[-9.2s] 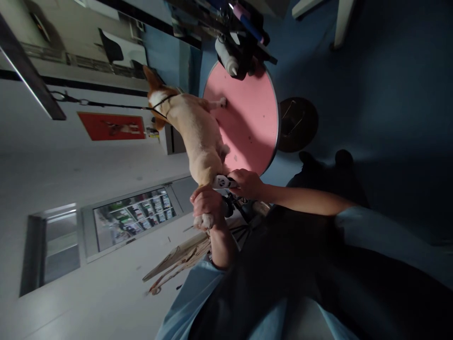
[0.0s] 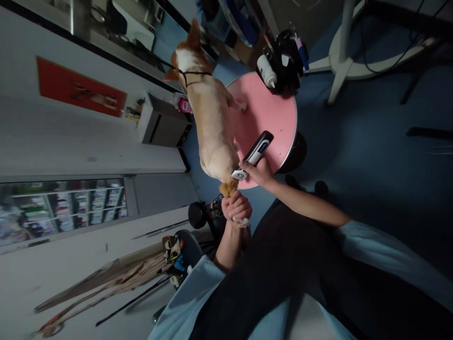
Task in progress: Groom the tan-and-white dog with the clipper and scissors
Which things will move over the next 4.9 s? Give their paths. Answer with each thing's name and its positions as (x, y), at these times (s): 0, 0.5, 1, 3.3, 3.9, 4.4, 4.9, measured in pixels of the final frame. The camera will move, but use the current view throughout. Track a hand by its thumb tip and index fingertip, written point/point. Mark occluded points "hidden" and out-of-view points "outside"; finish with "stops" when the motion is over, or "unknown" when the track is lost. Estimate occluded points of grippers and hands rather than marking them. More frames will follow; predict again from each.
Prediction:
black-and-white electric clipper: (254, 155) (244, 151) (265, 158) (223, 174) (219, 183) (213, 183) (245, 168)
tan-and-white dog: (210, 119) (205, 121) (203, 120) (194, 139) (193, 134) (191, 130) (197, 128)
left hand: (229, 190)/(233, 204) (241, 192)/(241, 202) (242, 188)/(243, 197) (259, 200)/(267, 194) unknown
right hand: (236, 162)/(246, 161) (228, 165)/(243, 158) (255, 159)/(262, 162) (232, 183)/(230, 178) (226, 193)/(226, 188) (216, 194)/(219, 184) (231, 173)/(245, 163)

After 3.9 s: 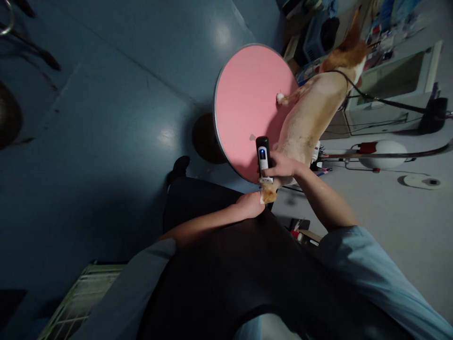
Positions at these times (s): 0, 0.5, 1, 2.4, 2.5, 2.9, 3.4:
black-and-white electric clipper: (264, 159) (281, 165) (296, 189) (256, 168) (257, 168) (261, 174) (255, 184)
tan-and-white dog: (315, 116) (319, 116) (322, 130) (319, 167) (319, 167) (318, 162) (323, 160)
right hand: (261, 176)/(261, 169) (274, 176)/(274, 166) (295, 182)/(290, 181) (264, 165)/(255, 164) (264, 166)/(254, 164) (271, 171)/(257, 171) (259, 177)/(262, 174)

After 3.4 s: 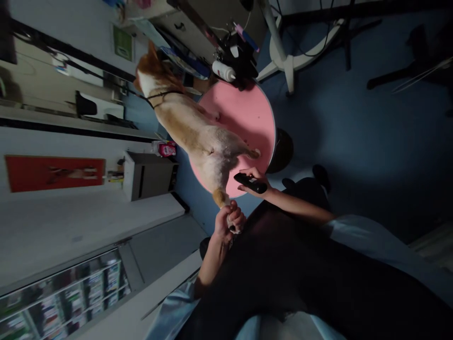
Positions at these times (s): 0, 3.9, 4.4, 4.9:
black-and-white electric clipper: (251, 183) (159, 79) (152, 79) (181, 108)
tan-and-white dog: (190, 127) (203, 141) stops
left hand: (234, 208)/(230, 210) (250, 180)/(251, 178) (252, 179)/(249, 176) (248, 179)/(248, 177)
right hand: (237, 188)/(242, 174) (155, 93)/(168, 91) (151, 96)/(163, 93) (178, 118)/(188, 111)

